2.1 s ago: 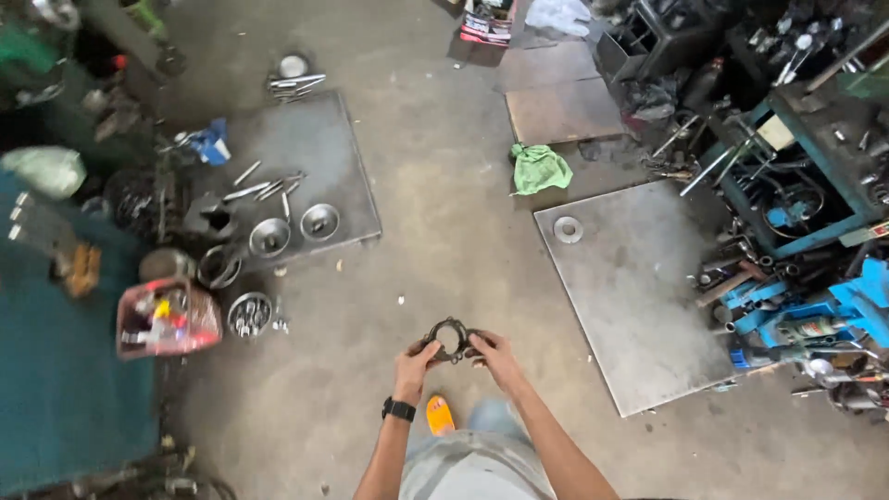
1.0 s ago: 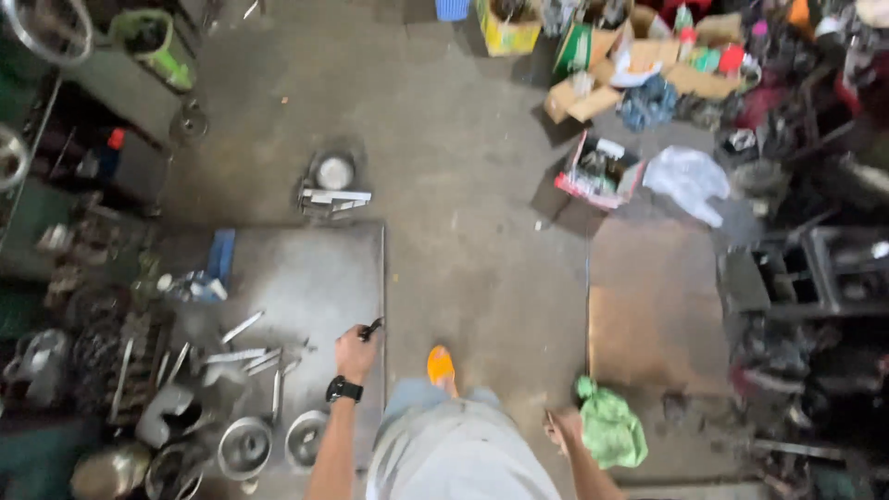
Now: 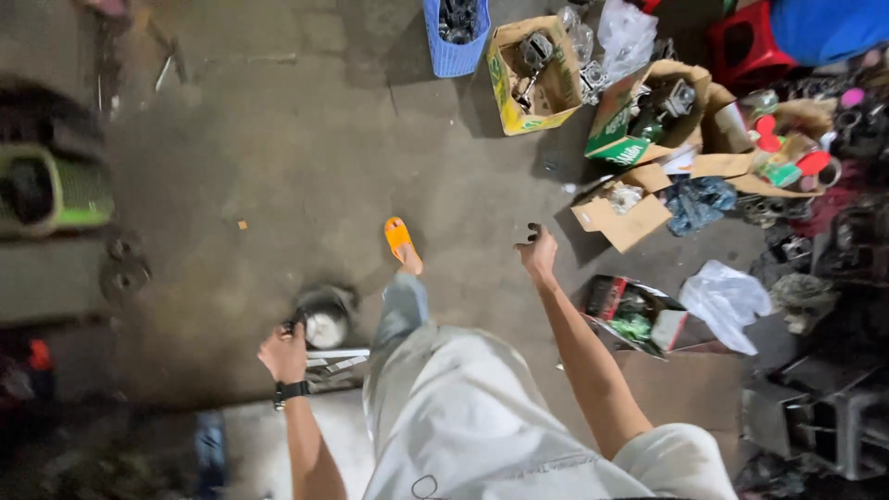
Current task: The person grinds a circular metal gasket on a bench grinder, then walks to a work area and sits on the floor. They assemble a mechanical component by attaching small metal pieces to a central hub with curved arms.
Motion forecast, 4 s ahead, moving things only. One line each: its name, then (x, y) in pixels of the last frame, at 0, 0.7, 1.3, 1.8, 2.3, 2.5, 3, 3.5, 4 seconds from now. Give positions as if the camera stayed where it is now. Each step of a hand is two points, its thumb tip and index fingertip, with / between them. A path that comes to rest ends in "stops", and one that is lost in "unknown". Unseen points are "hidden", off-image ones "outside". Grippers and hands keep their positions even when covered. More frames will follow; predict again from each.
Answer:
stack of metal ring gaskets: (292, 325) outside outside outside outside outside outside outside outside
left hand: (299, 326)/(291, 336) outside outside outside outside outside outside outside outside
right hand: (517, 249)/(533, 231) (463, 74)/(461, 78) outside outside outside outside outside outside outside

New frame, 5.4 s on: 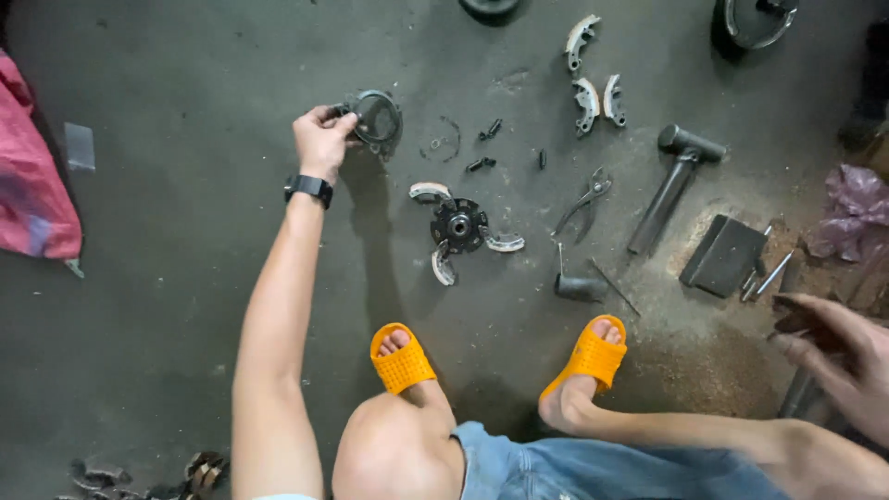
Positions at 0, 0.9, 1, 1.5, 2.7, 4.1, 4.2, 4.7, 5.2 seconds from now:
stack of metal ring gaskets: (371, 118) (388, 114) stops
left hand: (352, 115)/(344, 113) (316, 221)/(317, 210) (316, 219)/(319, 210) (398, 201)/(398, 194) (399, 206)/(397, 192) (414, 229)/(407, 200) (404, 237)/(397, 213) (409, 241)/(406, 225) (443, 239)/(430, 244)
right hand: (779, 342)/(779, 300) (744, 241)/(752, 189) (786, 249)/(782, 195) (741, 314)/(755, 289) (630, 253)/(643, 259) (504, 161)/(501, 147) (504, 161)/(499, 149) (502, 161)/(502, 146) (498, 171)/(501, 163)

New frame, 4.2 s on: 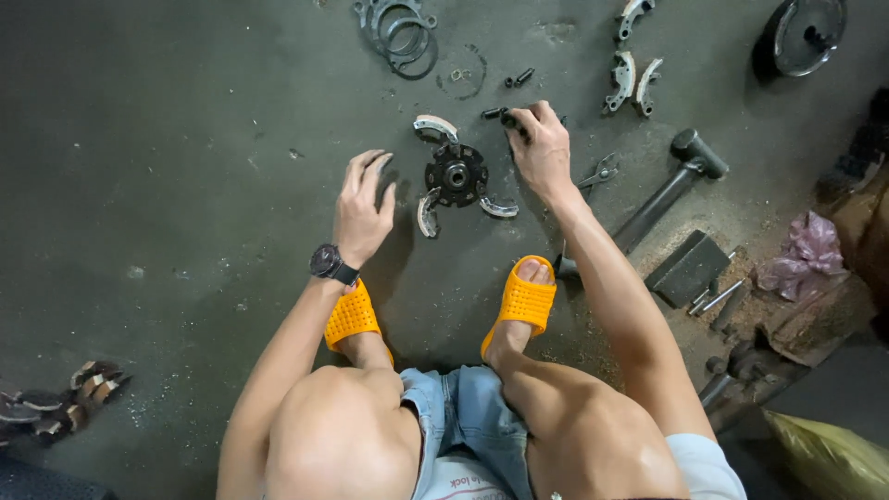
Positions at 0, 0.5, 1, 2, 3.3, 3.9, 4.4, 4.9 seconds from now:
small black damper piece: (511, 121) (511, 117) (515, 130) (470, 208) (485, 163) hidden hidden hidden
small black damper piece: (508, 117) (508, 117) (508, 117) (508, 117) (508, 117) (508, 117) (515, 109) (504, 177)
left hand: (391, 185)/(390, 155) (394, 191)/(396, 171) (435, 197)/(418, 200) (472, 213)/(471, 210) (463, 184)/(466, 171) (478, 181)/(484, 160) (454, 176)/(461, 135) (469, 187)/(476, 169)
right hand: (513, 131)/(513, 116) (510, 130)/(515, 114) (506, 140)/(511, 132) (477, 218)/(477, 207) (485, 172)/(488, 148) (564, 150)/(574, 126) (520, 126)/(521, 99) (508, 179)/(503, 171)

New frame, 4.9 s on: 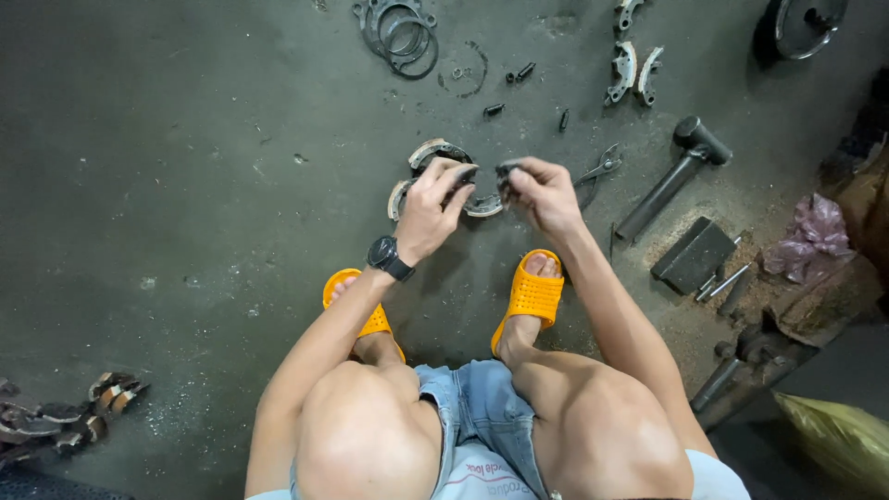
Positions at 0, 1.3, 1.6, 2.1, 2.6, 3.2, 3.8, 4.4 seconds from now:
black clutch hub with three curved arms: (444, 176) (444, 176) (444, 176) (444, 176) (452, 172) (447, 153) (445, 181) (451, 162)
small black damper piece: (504, 172) (471, 211) (470, 208) (475, 183) (469, 164) hidden hidden hidden
small black damper piece: (511, 78) (511, 78) (511, 78) (511, 78) (511, 78) (511, 78) (511, 78) (532, 122)
left hand: (471, 184)/(477, 166) (468, 212)/(467, 209) (466, 211)/(465, 206) (456, 199)/(456, 194) (450, 184)/(440, 134) (446, 168)/(434, 117) (430, 208)/(425, 155) (440, 202)/(451, 133)
right hand: (509, 174)/(504, 167) (470, 219)/(472, 209) (472, 214)/(475, 212) (479, 188)/(481, 181) (473, 169)/(478, 165) (521, 144)/(541, 110) (531, 86)/(537, 71) (526, 134)/(527, 120)

